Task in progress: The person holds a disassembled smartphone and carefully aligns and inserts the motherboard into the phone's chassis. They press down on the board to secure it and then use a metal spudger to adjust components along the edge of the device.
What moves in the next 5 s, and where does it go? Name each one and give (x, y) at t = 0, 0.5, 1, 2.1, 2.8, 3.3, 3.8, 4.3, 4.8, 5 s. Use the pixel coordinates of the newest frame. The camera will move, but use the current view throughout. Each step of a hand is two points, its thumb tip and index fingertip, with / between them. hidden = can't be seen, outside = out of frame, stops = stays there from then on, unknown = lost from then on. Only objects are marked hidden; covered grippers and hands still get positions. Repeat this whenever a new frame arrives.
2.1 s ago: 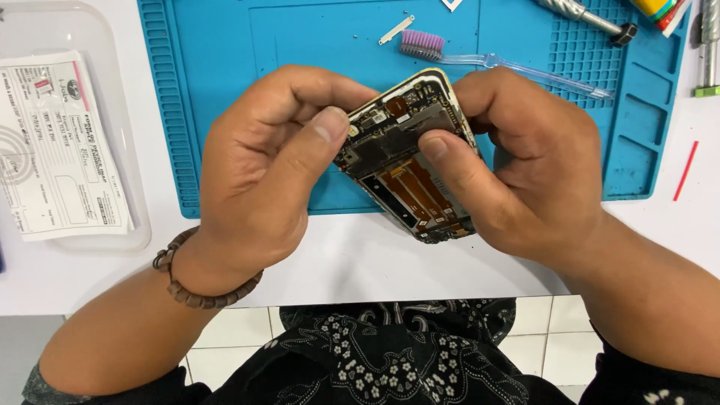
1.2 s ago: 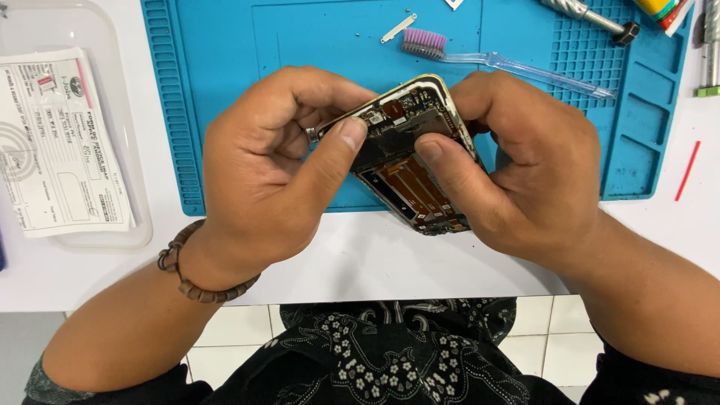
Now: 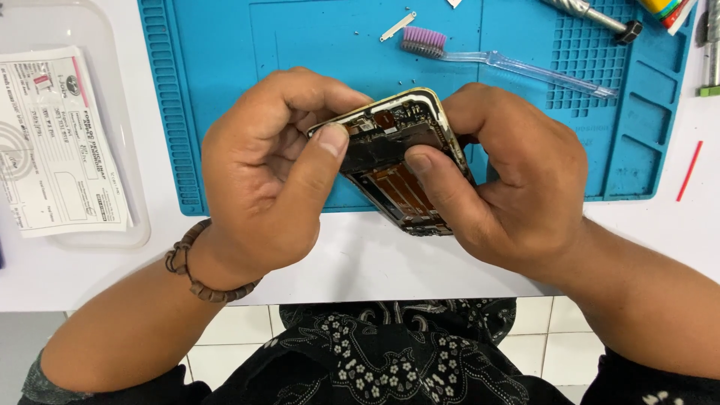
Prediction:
disassembled smartphone: (395, 163) (396, 162) (394, 165) (392, 168) (385, 184) (395, 188) (390, 189) (398, 181) (422, 161) (417, 175)
left hand: (331, 128)/(356, 104) (346, 127)/(361, 116) (343, 130)/(360, 129) (348, 134)/(366, 129) (333, 144)/(353, 146) (315, 162)/(337, 157) (320, 151)/(346, 155) (336, 142)/(374, 116) (64, 33)/outside (112, 89)/(52, 94)
right hand: (419, 146)/(436, 144) (420, 145)/(434, 140) (419, 147)/(437, 146) (417, 151)/(434, 148) (427, 166)/(434, 141) (457, 150)/(465, 140) (441, 158)/(452, 145) (443, 154)/(455, 139) (454, 124)/(456, 124) (450, 139)/(454, 145)

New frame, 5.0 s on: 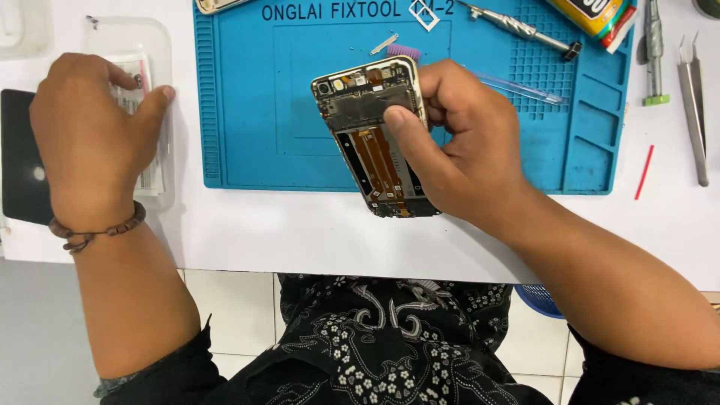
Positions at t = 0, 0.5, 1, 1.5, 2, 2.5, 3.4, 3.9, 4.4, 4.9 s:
disassembled smartphone: (377, 139) (380, 142) (381, 143) (392, 140) (390, 139) (389, 139) (386, 139) stops
left hand: (164, 87)/(121, 86) (139, 85)/(127, 91) (124, 75)/(122, 90) (113, 89)/(152, 91) (202, 74)/(139, 54) (244, 86)/(134, 57) stops
right hand: (399, 109)/(406, 117) (398, 112)/(408, 118) (398, 108)/(404, 115) (412, 103)/(418, 107) (411, 100)/(413, 98) (411, 99)/(413, 100) (405, 94)/(399, 95) stops

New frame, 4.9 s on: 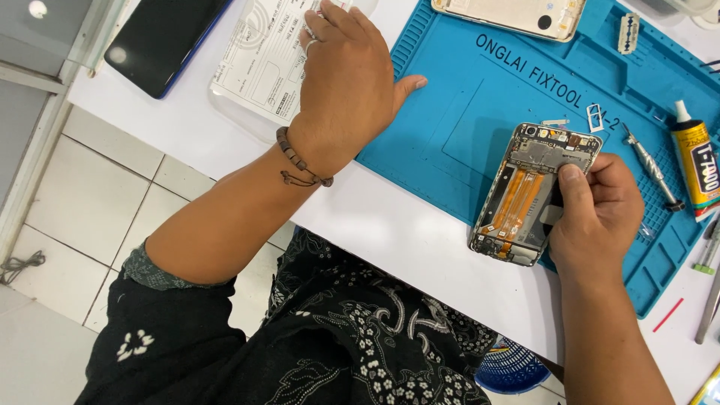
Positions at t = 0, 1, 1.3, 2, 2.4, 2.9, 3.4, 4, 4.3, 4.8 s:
disassembled smartphone: (532, 194) (533, 193) (533, 193) (533, 193) (533, 193) (532, 193) (534, 192) (558, 186) (609, 191) (586, 182)
folded printed paper form: (271, 56) (271, 56) (271, 56) (271, 56) (269, 56) (254, 55) (265, 23) (365, 55) stops
clear plastic phone case: hidden hidden hidden hidden hidden (299, 50) (296, 45) (309, 44) (317, 44) (317, 44)
left hand: (423, 78)/(351, 8) (425, 79)/(343, 6) (417, 66)/(339, 5) (411, 58)/(342, 12) (342, 60)/(349, 57) (322, 14)/(336, 31) outside (472, 37)/(471, 5) (613, 164)/(653, 121) (565, 168)/(589, 128)
right hand: (573, 169)/(568, 169) (573, 170)/(568, 166) (573, 170)/(569, 167) (573, 170)/(569, 169) (574, 169)/(569, 169) (572, 168)/(568, 171) (571, 163)/(564, 167) (596, 159)/(589, 167) (654, 172)/(637, 171) (617, 173)/(603, 170)

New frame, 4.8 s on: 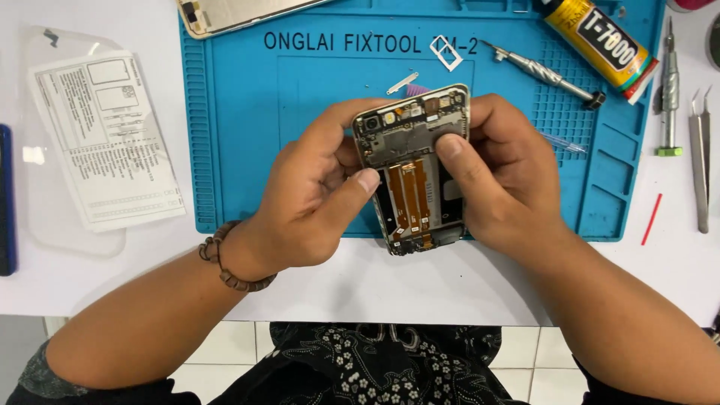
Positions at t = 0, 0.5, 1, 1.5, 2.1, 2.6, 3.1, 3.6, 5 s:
disassembled smartphone: (416, 169) (417, 174) (407, 181) (407, 181) (411, 194) (411, 189) (412, 193) (412, 193) (407, 183)
left hand: (371, 173)/(386, 106) (375, 175)/(387, 115) (379, 171)/(381, 158) (379, 187)/(385, 157) (384, 206)/(397, 169) (383, 195)/(393, 156) (385, 197)/(398, 160) (381, 195)/(393, 158) (380, 176)/(388, 130)
right hand: (450, 140)/(441, 137) (451, 148)/(439, 141) (438, 161)/(430, 151) (421, 184)/(430, 159) (421, 193)/(428, 177) (427, 194)/(423, 159) (413, 192)/(416, 173) (408, 190)/(424, 175) (410, 175)/(421, 153)

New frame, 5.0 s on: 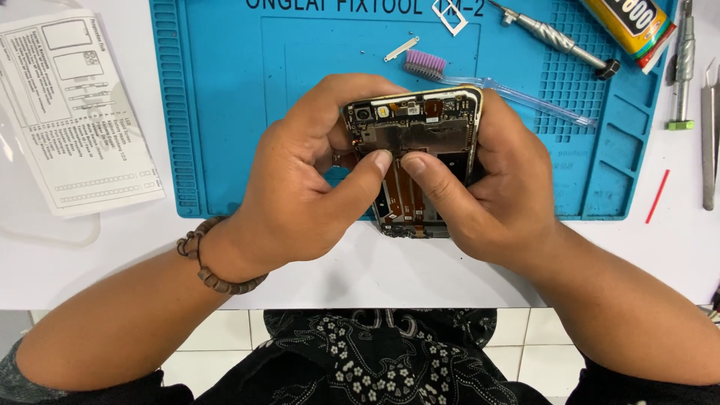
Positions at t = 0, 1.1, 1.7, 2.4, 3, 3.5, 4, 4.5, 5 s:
disassembled smartphone: (414, 161) (395, 125) (367, 113) (357, 103) (339, 103) (326, 95) (281, 65) (325, 80) (334, 104)
curved metal tweezers: (709, 137) (709, 137) (709, 137) (709, 137) (709, 137) (709, 137) (709, 137) (709, 137) outside
left hand: (384, 152)/(395, 100) (371, 118)/(351, 40) (361, 108)/(314, 50) (343, 98)/(289, 27) (314, 88)/(290, 6) (306, 75)/(291, 4) (253, 36)/outside (313, 55)/outside (319, 75)/(308, 0)
right hand: (417, 152)/(428, 128) (428, 139)/(427, 104) (416, 157)/(409, 128) (424, 156)/(412, 123) (399, 213)/(414, 144) (394, 250)/(394, 132) (473, 163)/(448, 141) (550, 24)/(574, 12) (677, 52)/(699, 41)

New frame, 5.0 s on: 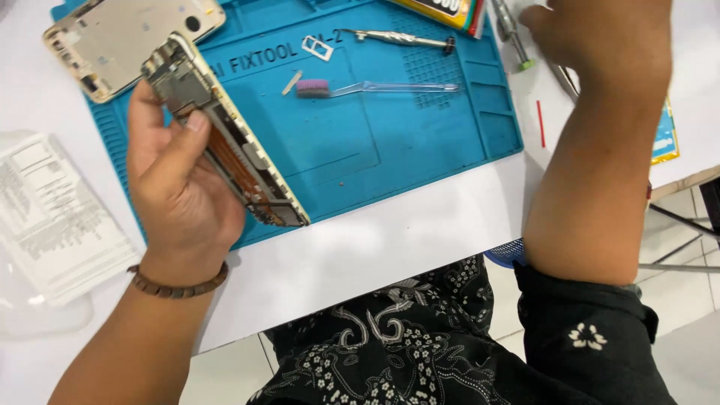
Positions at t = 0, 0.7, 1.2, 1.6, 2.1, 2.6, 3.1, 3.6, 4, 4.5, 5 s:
disassembled smartphone: (223, 137) (197, 144) (177, 139) (156, 136) (142, 141) (138, 142) (152, 152) (176, 164) (191, 166) (222, 169) (242, 173)
curved metal tweezers: (565, 79) (597, 32) (298, 181) (311, 187) (310, 189) (310, 190) (315, 188) (318, 185) (322, 185) (326, 178) (332, 170)
left hand: (198, 119)/(177, 72) (159, 115)/(149, 76) (141, 121)/(131, 89) (116, 127)/(98, 83) (107, 127)/(80, 86) (105, 134)/(65, 90) (130, 151)/(68, 103) (167, 167)/(90, 115) (183, 167)/(115, 111) (212, 174)/(180, 142) (236, 177)/(207, 148)
right hand: (515, 22)/(527, 9) outside (300, 187)/(292, 181) (297, 194)/(294, 194) (296, 198)/(298, 198) (298, 197)/(301, 196) (301, 195)/(304, 186) (301, 192)/(306, 185) (303, 193)/(307, 184) (308, 183)/(317, 175) (319, 172)/(325, 163)

